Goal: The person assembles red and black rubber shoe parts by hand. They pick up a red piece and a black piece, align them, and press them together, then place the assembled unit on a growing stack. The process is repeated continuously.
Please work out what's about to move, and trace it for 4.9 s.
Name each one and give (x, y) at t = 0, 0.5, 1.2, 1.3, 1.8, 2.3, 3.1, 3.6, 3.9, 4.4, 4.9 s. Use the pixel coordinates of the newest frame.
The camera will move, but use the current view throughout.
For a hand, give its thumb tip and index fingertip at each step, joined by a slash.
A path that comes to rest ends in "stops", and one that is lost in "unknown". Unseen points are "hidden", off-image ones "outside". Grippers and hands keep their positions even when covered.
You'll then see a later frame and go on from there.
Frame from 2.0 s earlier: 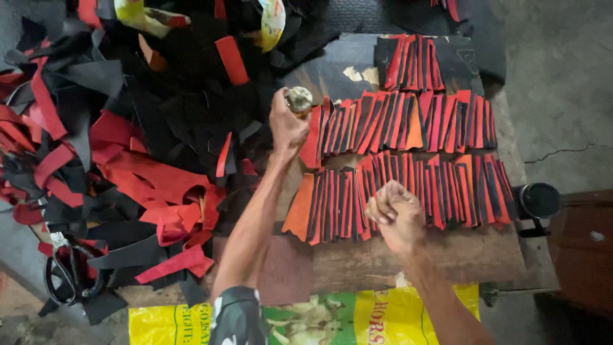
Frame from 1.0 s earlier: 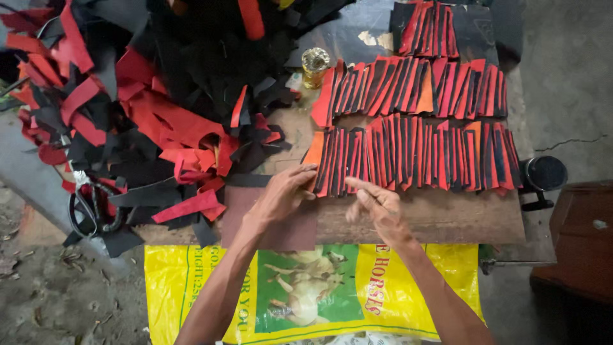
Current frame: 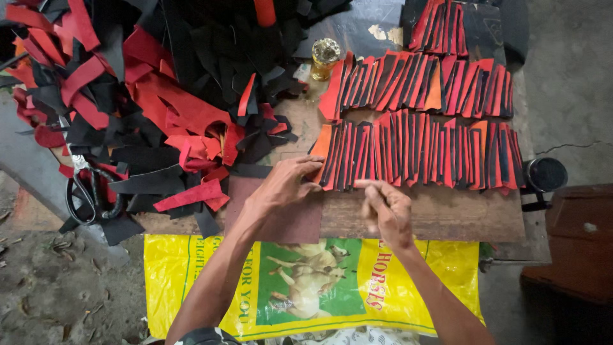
orange tapered rubber piece: (321, 146) (322, 144) hidden hidden hidden (298, 205) (333, 188) (334, 188) (334, 187) (334, 188) (330, 183)
black curved rubber piece: hidden hidden (319, 209) (332, 216) (341, 222) (473, 168) (373, 182) (373, 179) (377, 178) (375, 177) (373, 175)
left hand: (317, 187)/(320, 164) (306, 162)/(317, 150) (305, 186)/(299, 144) (319, 192)/(314, 150) (320, 197)/(336, 200) (298, 187)/(290, 169) (346, 212)/(341, 170) (347, 214)/(340, 163) (348, 213)/(339, 161) (350, 213)/(341, 161) (349, 213)/(337, 158)
right hand: (367, 190)/(358, 183) (339, 182)/(334, 157) (341, 174)/(350, 150) (359, 181)/(351, 157) (340, 227)/(339, 187) (466, 199)/(470, 180) (375, 202)/(373, 181) (376, 200)/(373, 182) (377, 198)/(374, 182) (370, 204)/(375, 180) (365, 202)/(378, 174)

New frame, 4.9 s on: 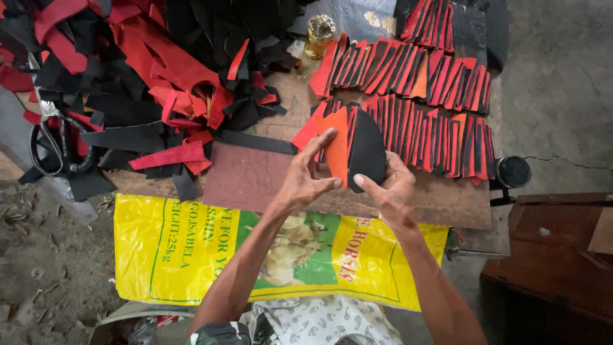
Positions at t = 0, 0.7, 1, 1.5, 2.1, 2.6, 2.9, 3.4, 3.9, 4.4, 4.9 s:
orange tapered rubber piece: (335, 144) (335, 144) (335, 145) (334, 142) (329, 141) (330, 144) (331, 149) (318, 162) (323, 168) (328, 178) (328, 179)
black curved rubber piece: (367, 150) (366, 149) (366, 150) (366, 147) (363, 146) (362, 149) (360, 155) (353, 166) (351, 174) (354, 187) (353, 188)
left hand: (342, 185)/(333, 132) (342, 182)/(335, 135) (341, 182)/(332, 133) (342, 180)/(332, 133) (340, 179)/(327, 129) (339, 181)/(329, 131) (338, 187)/(328, 138) (327, 192)/(317, 151) (331, 200)/(323, 157) (332, 197)/(329, 171) (332, 199)/(328, 172)
right hand: (357, 176)/(371, 150) (355, 182)/(363, 154) (354, 185)/(362, 152) (355, 186)/(365, 151) (351, 186)/(360, 153) (353, 187)/(360, 155) (350, 192)/(358, 158) (343, 197)/(349, 172) (340, 205)/(345, 179) (347, 203)/(348, 183) (346, 204)/(347, 184)

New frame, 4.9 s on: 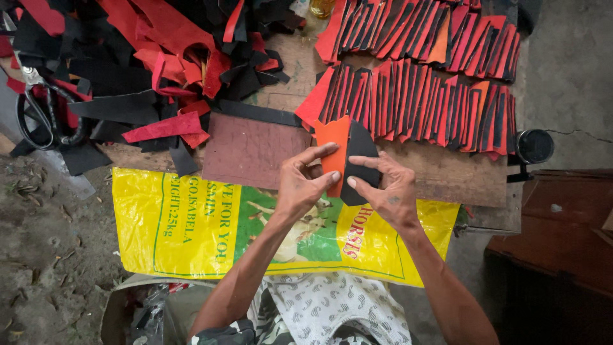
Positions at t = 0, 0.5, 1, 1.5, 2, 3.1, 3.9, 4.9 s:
orange tapered rubber piece: (334, 154) (335, 161) (334, 160) (333, 164) (334, 170) (331, 168) (331, 162) (331, 185)
black curved rubber piece: (361, 164) (359, 175) (360, 172) (359, 175) (358, 182) (354, 187) (350, 186) (356, 197)
right hand: (353, 181)/(355, 160) (352, 185)/(351, 161) (354, 178)/(354, 150) (351, 181)/(351, 153) (353, 181)/(353, 159) (354, 178)/(355, 159) (349, 177)/(352, 158) (359, 170)/(359, 157)

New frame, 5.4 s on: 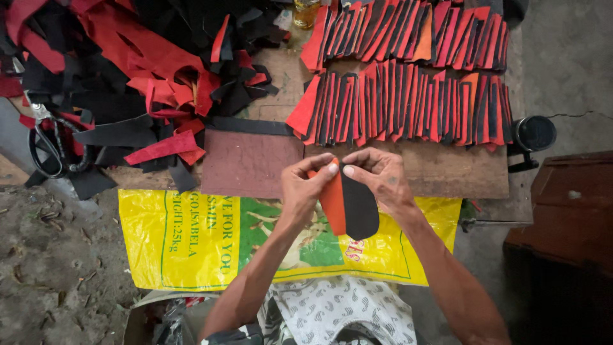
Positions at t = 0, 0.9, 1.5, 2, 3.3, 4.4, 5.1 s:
orange tapered rubber piece: (332, 198) (328, 199) (321, 192) (324, 185) (335, 109) outside outside
black curved rubber piece: (359, 203) (353, 203) (345, 200) (352, 194) (364, 122) outside outside
left hand: (334, 169)/(331, 156) (331, 166)/(329, 157) (325, 162)/(317, 148) (330, 171)/(322, 149) (343, 140)/(338, 125) (323, 76)/(298, 46) (298, 97)/(294, 84)
right hand: (347, 169)/(347, 160) (346, 169)/(345, 161) (343, 171)/(345, 151) (345, 170)/(347, 145) (359, 132)/(375, 105) outside outside

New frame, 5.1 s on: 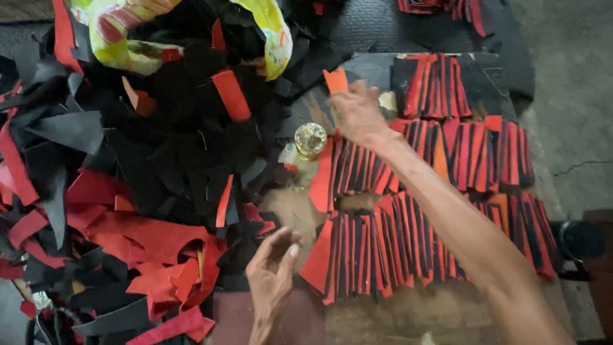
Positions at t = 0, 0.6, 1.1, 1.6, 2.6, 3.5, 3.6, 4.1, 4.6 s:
red tapered rubber piece: (317, 259) (317, 259) (317, 259) (317, 255) (329, 301) (329, 294) (332, 293) (330, 289) (359, 305)
black narrow rubber piece: hidden hidden hidden hidden outside (385, 297) (386, 301) (396, 326) (392, 306)
left hand: (295, 249)/(289, 231) (296, 279)/(288, 256) (306, 295)/(309, 266) (307, 279)/(313, 265) (326, 321)/(331, 308) (341, 322)/(332, 299) (345, 318)/(337, 297) (340, 324)/(327, 289) outside/(353, 302)
right hand: (330, 114)/(331, 103) (339, 95)/(345, 95) (347, 294)/(335, 274) (338, 295)/(334, 265) (346, 339)/(349, 310) (400, 333)/(395, 321) (396, 336)/(391, 322) outside/(393, 313) outside/(390, 299)

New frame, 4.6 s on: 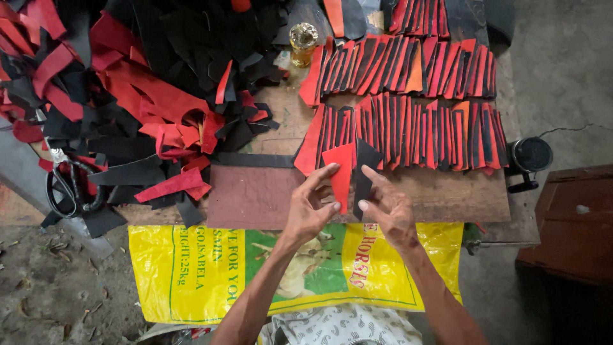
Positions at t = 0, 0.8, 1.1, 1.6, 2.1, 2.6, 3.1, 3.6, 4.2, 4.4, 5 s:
red tapered rubber piece: (339, 172) (335, 170) (332, 168) (339, 170) (338, 171) (334, 173) (328, 176) (329, 177) (317, 176) (306, 176) (282, 176)
black narrow rubber piece: (365, 174) (382, 193) (401, 165) (371, 171) (365, 181) (354, 183) (347, 185) (347, 185) (347, 185) (337, 185) (302, 188)
left hand: (341, 206)/(334, 165) (338, 199)/(329, 164) (335, 194)/(325, 161) (338, 195)/(310, 155) (338, 195)/(326, 161) (337, 196)/(327, 167) (326, 198)/(321, 172) (327, 200)/(320, 172) (313, 196)/(313, 170) (312, 197)/(302, 172) (290, 195)/(275, 173)
right hand: (362, 206)/(364, 170) (384, 186)/(403, 157) (414, 184)/(424, 168) (381, 189)/(376, 172) (365, 197)/(366, 173) (355, 199)/(356, 176) (353, 198)/(349, 178) (354, 197)/(347, 179) (353, 198)/(347, 178) (341, 203)/(339, 180) (316, 206)/(324, 173)

